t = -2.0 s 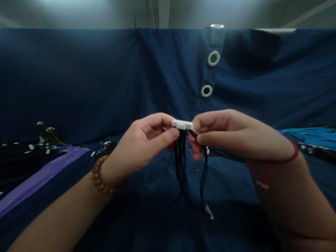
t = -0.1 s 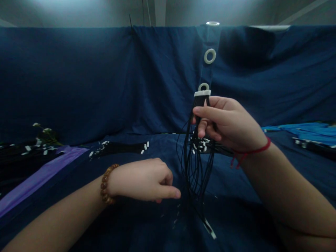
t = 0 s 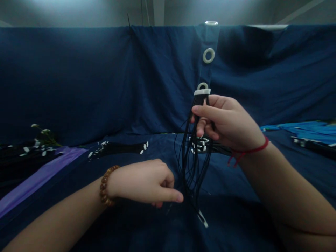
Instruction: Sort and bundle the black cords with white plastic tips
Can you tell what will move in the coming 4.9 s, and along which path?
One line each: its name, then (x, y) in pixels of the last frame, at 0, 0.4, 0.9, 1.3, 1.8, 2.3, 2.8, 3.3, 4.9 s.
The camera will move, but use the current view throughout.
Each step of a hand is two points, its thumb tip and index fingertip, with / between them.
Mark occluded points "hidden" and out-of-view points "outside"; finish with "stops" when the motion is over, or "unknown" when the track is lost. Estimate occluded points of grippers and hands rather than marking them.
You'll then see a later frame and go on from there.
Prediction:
black cord bundle with white connectors: (196, 143) (192, 143) (188, 150) (180, 159) (161, 155) (174, 146) (165, 177) (175, 179) (172, 181)
left hand: (184, 199)/(166, 207) (183, 172)/(170, 184) (185, 159)/(180, 167) (178, 150)/(176, 140) (166, 131)/(168, 137) (181, 151)/(181, 161) (175, 196)/(189, 227) (165, 171)/(162, 186) (156, 157)/(158, 158)
right hand: (192, 110)/(198, 112) (189, 113)/(195, 114) (181, 124)/(186, 122) (174, 138)/(177, 138) (164, 139)/(165, 152) (199, 112)/(198, 112) (166, 142)/(171, 151) (179, 169)/(177, 171) unknown

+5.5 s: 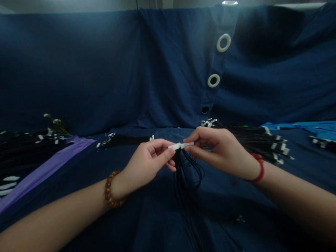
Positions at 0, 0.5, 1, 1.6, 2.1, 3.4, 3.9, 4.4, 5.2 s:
black cord bundle with white connectors: (184, 172) (184, 175) (187, 169) (193, 145) (197, 167) (183, 189) (186, 181) (177, 179) (176, 172)
left hand: (179, 151)/(180, 150) (180, 156)/(182, 158) (184, 161)/(182, 158) (197, 175)/(198, 177) outside/(197, 239) (186, 189)/(174, 165) (183, 156)/(179, 174) (183, 153)/(170, 171) (181, 149)/(174, 165)
right hand: (187, 149)/(186, 147) (185, 157)/(179, 152) (190, 150)/(190, 148) (210, 112)/(212, 116) (197, 131)/(201, 136) (183, 169)/(187, 168) (180, 177)/(185, 175) (174, 168)/(176, 161) (179, 170)/(179, 156)

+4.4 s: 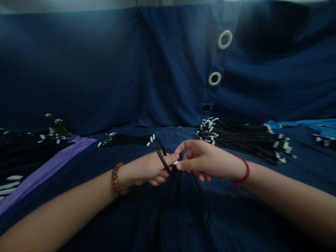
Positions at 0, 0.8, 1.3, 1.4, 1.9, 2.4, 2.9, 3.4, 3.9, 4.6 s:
black cord bundle with white connectors: (177, 178) (176, 172) (179, 170) (179, 170) (177, 168) (176, 169) (177, 165) (176, 160) (176, 161) (176, 169)
left hand: (183, 152)/(170, 170) (181, 149)/(175, 164) (185, 160)/(185, 173) (183, 158)/(183, 170) (180, 151)/(179, 169) (183, 157)/(178, 162) (178, 158)/(177, 162) (177, 148)/(184, 142) (177, 149)/(183, 141) (179, 159)/(175, 169)
right hand: (174, 167)/(177, 160) (179, 170)/(179, 156) (175, 156)/(186, 160) (175, 154)/(185, 159) (174, 160)/(185, 160) (176, 168)/(184, 163) (179, 154)/(182, 151) (184, 155)/(181, 143) (194, 160)/(181, 145) (185, 161)/(189, 166)

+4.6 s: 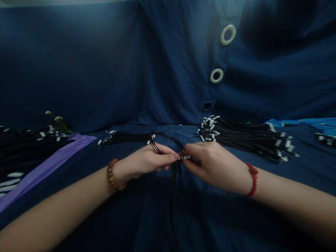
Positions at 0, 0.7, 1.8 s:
black cord bundle with white connectors: (177, 167) (178, 165) (172, 157)
left hand: (180, 157)/(176, 167) (183, 155)/(188, 150) (178, 148)/(181, 149)
right hand: (186, 159)/(190, 164) (189, 157)/(191, 158) (193, 182)/(189, 186)

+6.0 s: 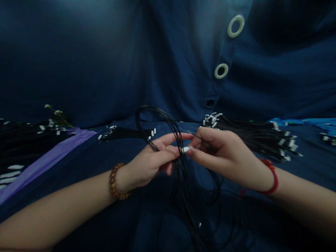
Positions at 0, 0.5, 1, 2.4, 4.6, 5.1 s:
left hand: (184, 151)/(191, 138) (181, 147)/(190, 138) (180, 148)/(190, 139) (186, 153)/(195, 142) (179, 146)/(188, 136) (182, 148)/(190, 139)

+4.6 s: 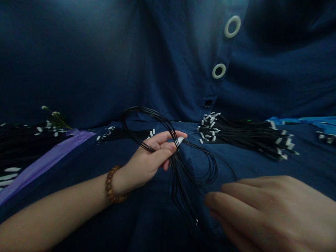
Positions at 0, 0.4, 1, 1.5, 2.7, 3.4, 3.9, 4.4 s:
black cord bundle with white connectors: (176, 155) (178, 159) (177, 157) (177, 157) (167, 140) (168, 142) (176, 157) (179, 163)
left hand: (177, 145)/(186, 135) (181, 147)/(188, 138) (179, 145)/(186, 137) (180, 145)/(184, 136) (169, 129)/(174, 120) (170, 131)/(176, 123) (178, 149)/(186, 138) (183, 154)/(187, 145)
right hand: (221, 206)/(232, 224) (191, 172)/(187, 177) (185, 165)/(182, 169) (184, 163)/(182, 168) unknown

